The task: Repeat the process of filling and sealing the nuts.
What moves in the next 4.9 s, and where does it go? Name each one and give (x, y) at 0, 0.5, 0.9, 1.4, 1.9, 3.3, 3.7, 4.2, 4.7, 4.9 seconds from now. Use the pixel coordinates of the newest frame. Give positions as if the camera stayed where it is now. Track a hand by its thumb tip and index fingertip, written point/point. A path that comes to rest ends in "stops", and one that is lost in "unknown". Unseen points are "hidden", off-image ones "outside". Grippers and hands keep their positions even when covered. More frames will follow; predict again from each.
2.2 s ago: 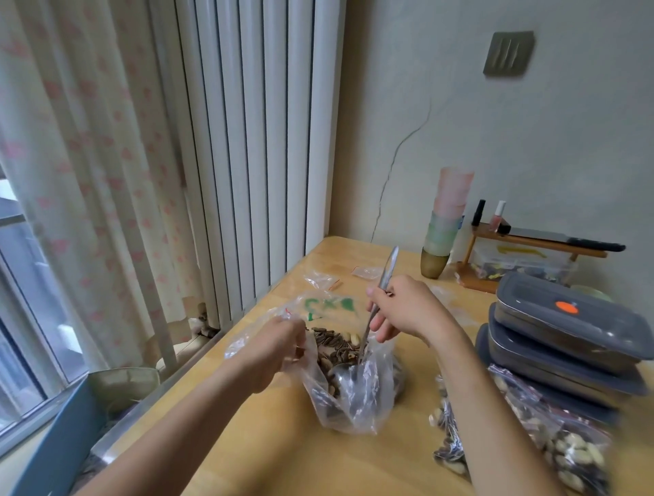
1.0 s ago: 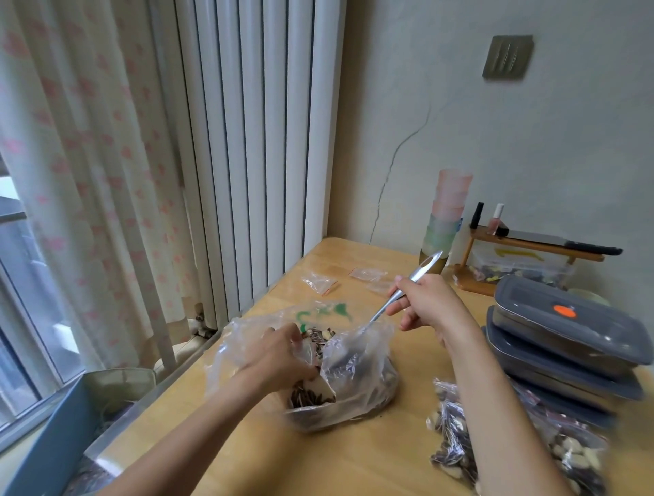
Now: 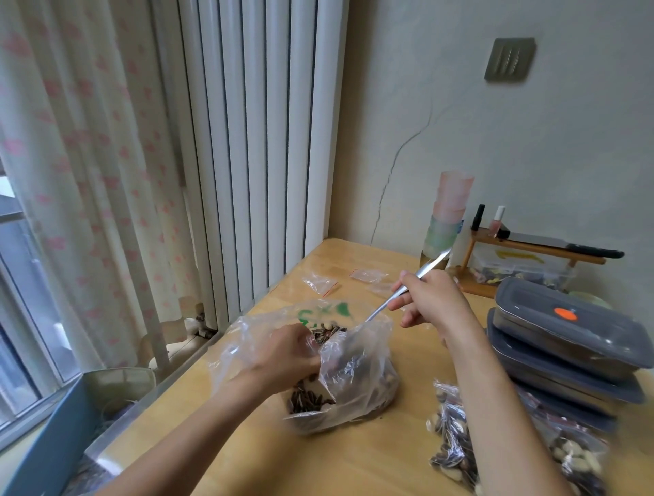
metal spoon: (386, 304) (371, 289) (360, 286) (356, 282) (351, 286) (343, 281) (331, 286) (341, 281) (360, 281) (375, 295)
small clear zip bag: (312, 348) (313, 342) (312, 343) (311, 343) (310, 345) (311, 339) (304, 338) (307, 339) (310, 341) (290, 334)
left hand: (313, 351)/(312, 346) (301, 347)/(308, 346) (318, 341)/(314, 344) (324, 349)/(315, 336) (313, 350)/(317, 339) (334, 330)/(323, 331) (328, 329)/(317, 319) (330, 335)/(323, 328) (334, 357)/(314, 342) (300, 332)/(289, 346)
right hand: (408, 274)/(397, 289) (381, 258)/(377, 278) (364, 262)/(364, 282) (363, 253)/(365, 278) (350, 260)/(359, 279) (346, 256)/(350, 267) (336, 276)/(334, 278) (347, 264)/(345, 271) (364, 256)/(363, 272) (370, 268)/(373, 283)

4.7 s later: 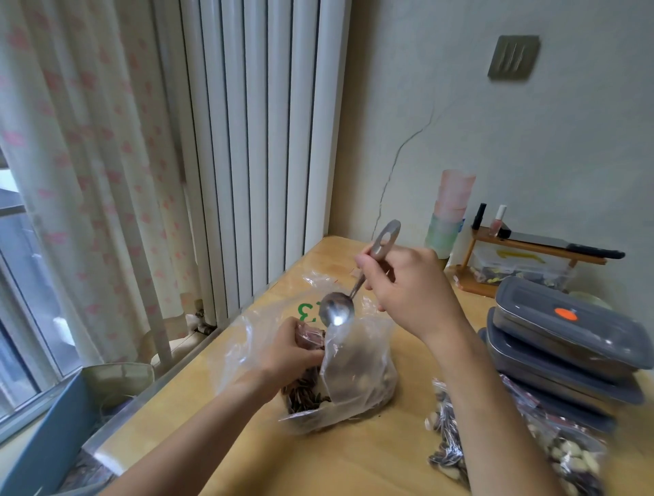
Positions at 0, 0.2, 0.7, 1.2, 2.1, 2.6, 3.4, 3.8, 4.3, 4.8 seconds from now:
metal spoon: (361, 279) (375, 293) (361, 302) (358, 315) (369, 281) (346, 280) (343, 279) (343, 280) (323, 288) (369, 292)
small clear zip bag: (310, 339) (289, 332) (291, 346) (296, 347) (311, 340) (310, 338) (311, 338) (312, 339) (307, 337) (300, 335)
left hand: (334, 355)/(314, 340) (299, 329)/(288, 343) (292, 343)/(291, 348) (298, 357)/(294, 358) (337, 341)/(327, 332) (328, 343)/(312, 322) (330, 335)/(321, 310) (328, 331)/(328, 310) (324, 331)/(308, 313) (320, 326)/(305, 317)
right hand: (364, 254)/(363, 269) (371, 266)/(373, 281) (363, 277)/(367, 303) (372, 286)/(368, 305) (382, 249)/(378, 271) (342, 255)/(345, 266) (343, 251)/(350, 263) (341, 255)/(350, 267) (323, 272)/(336, 281) (386, 260)/(383, 283)

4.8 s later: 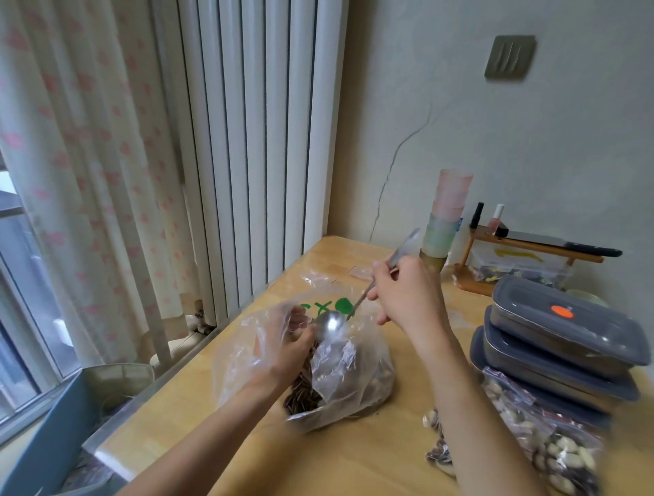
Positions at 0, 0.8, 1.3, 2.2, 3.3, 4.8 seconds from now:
metal spoon: (367, 290) (334, 301) (340, 309) (361, 296) (356, 281) (350, 402)
small clear zip bag: (298, 333) (283, 340) (280, 338) (290, 337) (296, 335) (351, 334)
left hand: (318, 324)/(304, 316) (275, 340)/(275, 335) (286, 345)/(281, 349) (296, 341)/(289, 325) (309, 336)/(297, 316) (351, 349)/(330, 346)
right hand: (383, 259)/(380, 282) (341, 276)/(344, 295) (357, 278)/(356, 302) (391, 273)/(377, 291) (374, 249)/(375, 276) (360, 313)/(368, 319)

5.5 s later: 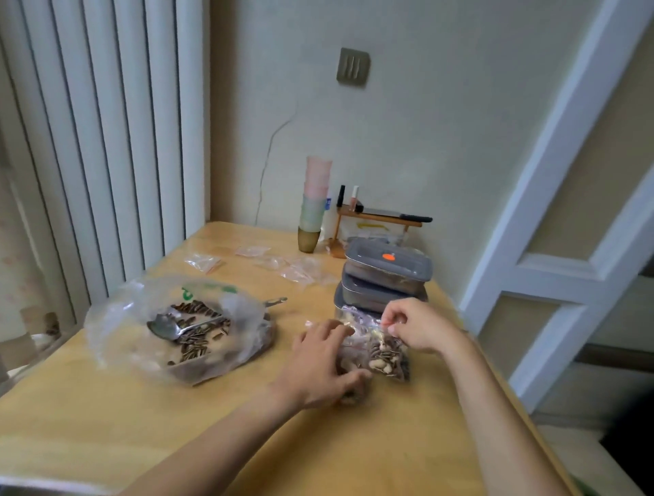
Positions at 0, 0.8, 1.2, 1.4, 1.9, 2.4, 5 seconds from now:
large clear plastic bag of nuts and seeds: (184, 332) (184, 332) (191, 329) (186, 317) (182, 321) (180, 327) (192, 339)
small clear zip bag: (386, 355) (351, 373) hidden hidden hidden hidden hidden
small clear zip bag: (202, 263) (202, 263) (202, 263) (202, 263) (201, 264) (233, 287) (189, 305)
left hand: (367, 369)/(353, 329) (264, 326)/(273, 304) (230, 327)/(227, 325) (232, 327)/(229, 327) (237, 328)/(227, 327) (227, 311)/(197, 276) (200, 316)/(187, 298)
right hand: (389, 328)/(384, 329) (318, 297)/(314, 301) (241, 272)/(235, 276) (223, 267)/(211, 265) (215, 263)/(216, 274) (223, 275)/(233, 285) (186, 294)/(180, 297)

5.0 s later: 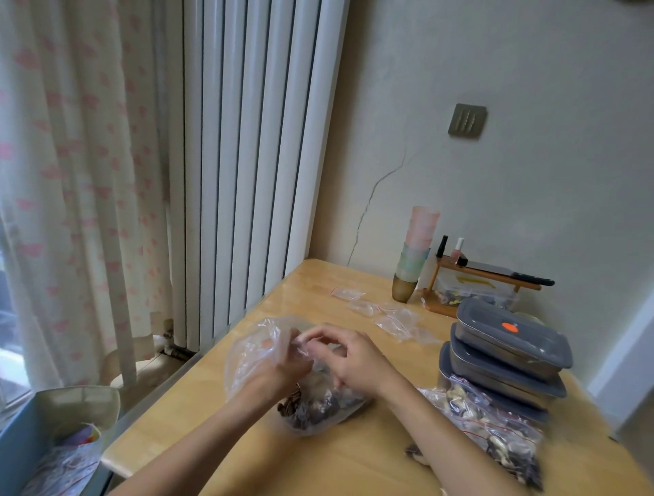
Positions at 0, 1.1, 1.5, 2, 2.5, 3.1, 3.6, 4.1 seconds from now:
metal spoon: hidden (295, 351) (352, 326) (372, 326) (364, 335) (369, 346) (371, 337) (379, 327)
large clear plastic bag of nuts and seeds: (301, 384) (290, 372) (306, 376) (307, 369) (307, 368) (312, 372) (305, 378) (304, 379)
small clear zip bag: (304, 350) (346, 404) (307, 358) (322, 383) (325, 396) (332, 380) (287, 363) (306, 368)
left hand: (311, 362)/(300, 340) (350, 420)/(361, 412) (304, 360)/(299, 352) (348, 375)/(318, 396) (324, 420)/(316, 409) (342, 402)/(328, 392) (286, 365)/(290, 346) (311, 381)/(302, 359)
right hand: (309, 342)/(303, 344) (289, 342)/(288, 354) (349, 305)/(350, 325) (356, 314)/(369, 334) (346, 310)/(356, 341) (366, 323)/(360, 349) (380, 307)/(368, 334) (391, 292)/(376, 323)

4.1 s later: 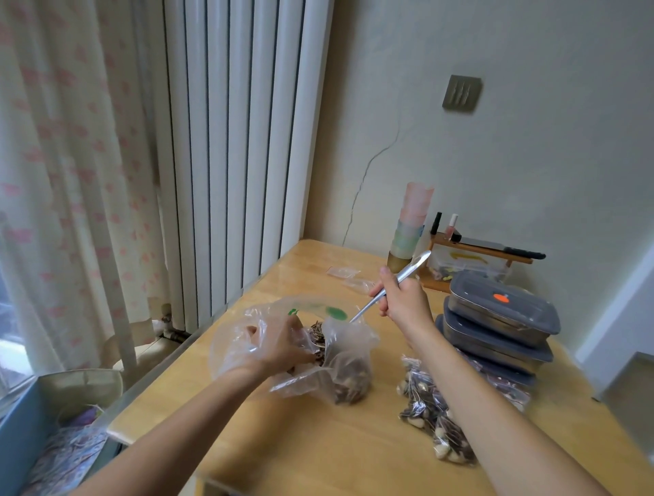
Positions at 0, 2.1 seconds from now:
metal spoon: (374, 301) (351, 295)
small clear zip bag: (304, 342) (270, 340)
left hand: (308, 353)/(299, 334) (269, 330)/(269, 328)
right hand: (385, 266)/(371, 297) (338, 278)/(356, 303)

